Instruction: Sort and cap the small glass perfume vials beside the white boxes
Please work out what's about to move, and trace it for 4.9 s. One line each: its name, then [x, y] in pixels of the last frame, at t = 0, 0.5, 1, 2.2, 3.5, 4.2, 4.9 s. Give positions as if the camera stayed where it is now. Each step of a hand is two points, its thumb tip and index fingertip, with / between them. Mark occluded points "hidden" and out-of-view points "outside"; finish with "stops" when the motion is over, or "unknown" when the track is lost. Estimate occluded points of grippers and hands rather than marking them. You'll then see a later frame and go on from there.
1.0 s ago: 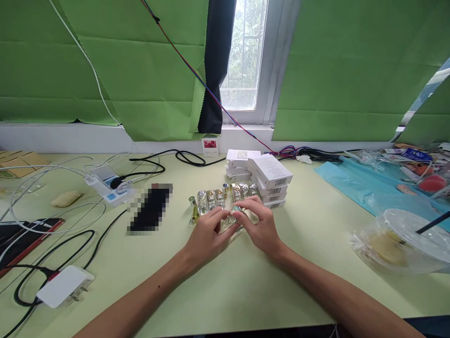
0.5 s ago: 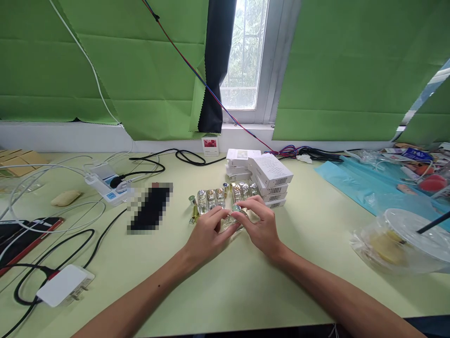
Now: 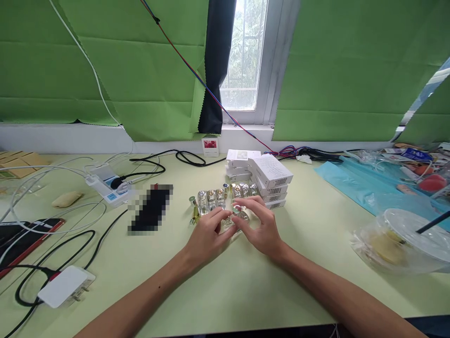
right hand: [235, 216]/[234, 204] [238, 215]/[231, 211] [237, 214]/[230, 210] [240, 212]/[230, 208] [240, 212]/[229, 210] [235, 213]/[231, 212] [234, 213]/[233, 213]

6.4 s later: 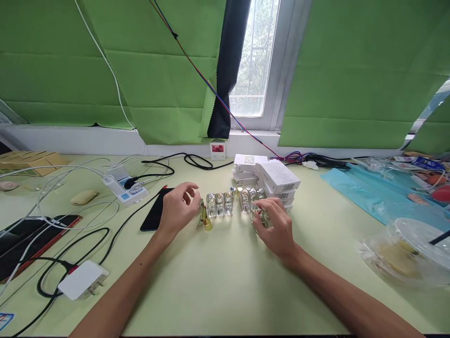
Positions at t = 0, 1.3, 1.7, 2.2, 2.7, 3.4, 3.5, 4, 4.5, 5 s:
shiny gold cap: [203, 215] [202, 214] [218, 217] [235, 224] [243, 227] [244, 229] [244, 229] [244, 230] [245, 223] [248, 220]
left hand: [199, 193]/[198, 193] [208, 207]/[197, 214] [222, 209]/[218, 217] [235, 217]/[230, 228] [240, 220]/[241, 232] [242, 222]/[240, 237] [243, 223]/[240, 238] [245, 222]/[245, 237] [240, 214]/[238, 230] [242, 229]/[245, 224]
right hand: [260, 211]/[254, 208] [264, 208]/[260, 203] [246, 229]/[243, 220] [241, 236]/[239, 226] [243, 233]/[245, 225] [243, 234]/[248, 228] [243, 235]/[248, 228] [242, 235]/[247, 229] [243, 226]/[246, 225] [244, 223]/[244, 221]

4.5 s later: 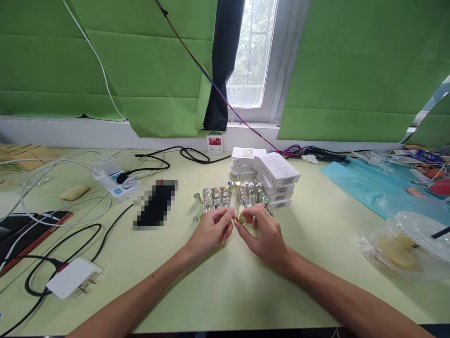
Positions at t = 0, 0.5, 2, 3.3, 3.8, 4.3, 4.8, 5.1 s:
left hand: [237, 209]/[235, 226] [240, 224]/[242, 219] [238, 223]/[229, 232] [199, 194]/[201, 193] [200, 203]/[204, 199] [200, 206]/[204, 207] [199, 204]/[202, 206] [202, 200]/[201, 204]
right hand: [240, 222]/[243, 221] [241, 218]/[241, 216] [240, 216]/[245, 214] [243, 219]/[236, 212] [242, 218]/[233, 214] [243, 219]/[236, 215] stops

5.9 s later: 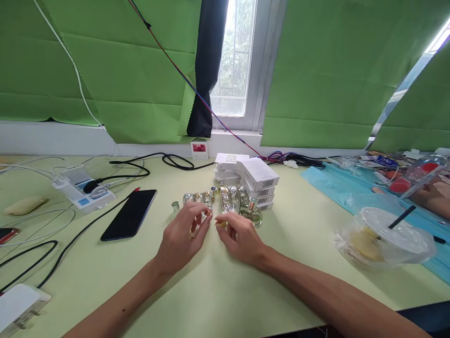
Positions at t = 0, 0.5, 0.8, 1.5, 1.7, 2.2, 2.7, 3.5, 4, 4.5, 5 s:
shiny gold cap: [222, 224] [216, 219] hidden hidden hidden hidden [219, 223] [219, 215] [217, 214] [218, 213] [219, 210]
clear glass perfume vial: [206, 199] [206, 199] [206, 199] [207, 207] [207, 209] [206, 211] [207, 213] [208, 215] [208, 219] stops
left hand: [207, 216]/[209, 214] [213, 221]/[215, 221] [212, 220]/[214, 221] [214, 217]/[213, 195] [214, 218]/[213, 194] [213, 220]/[215, 200] [213, 219]/[215, 204] [212, 219]/[216, 207] [212, 219]/[219, 212] [213, 218]/[218, 213] [213, 219]/[215, 210]
right hand: [220, 228]/[214, 226] [218, 221]/[215, 224] [215, 220]/[214, 225] [220, 216]/[217, 218] [221, 215]/[218, 217] [219, 215]/[217, 217] [220, 215]/[217, 216] [219, 217]/[218, 215] [218, 217]/[220, 219] [218, 217]/[218, 218] [222, 214]/[217, 210]

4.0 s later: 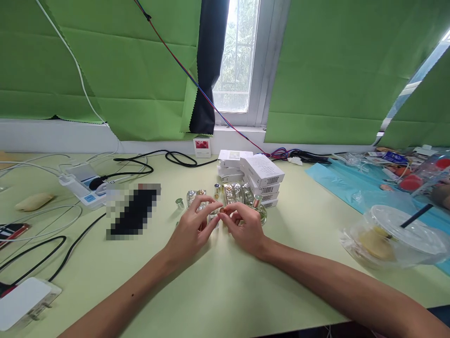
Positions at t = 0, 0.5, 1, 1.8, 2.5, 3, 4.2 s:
shiny gold cap: [221, 211] [222, 210] [223, 207] [219, 208] [215, 208] stops
left hand: [216, 216]/[223, 209] [218, 215]/[222, 210] [217, 216]/[219, 207] [216, 206]/[216, 207] [216, 203]/[217, 205] [215, 201]/[213, 202] [214, 200]/[215, 207]
right hand: [222, 215]/[224, 216] [223, 214]/[222, 215] [226, 212]/[221, 207] [220, 209]/[211, 201] [219, 208]/[209, 201] [219, 212]/[214, 202] [222, 215]/[210, 202]

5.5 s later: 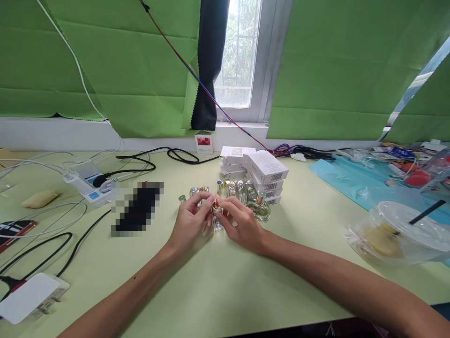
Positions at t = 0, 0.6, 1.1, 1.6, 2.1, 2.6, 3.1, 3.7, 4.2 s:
right hand: [220, 215]/[214, 212] [220, 214]/[214, 213] [220, 214]/[214, 212] [220, 215]/[213, 212] [220, 216]/[213, 200] [220, 216]/[213, 208] [219, 215]/[213, 212] stops

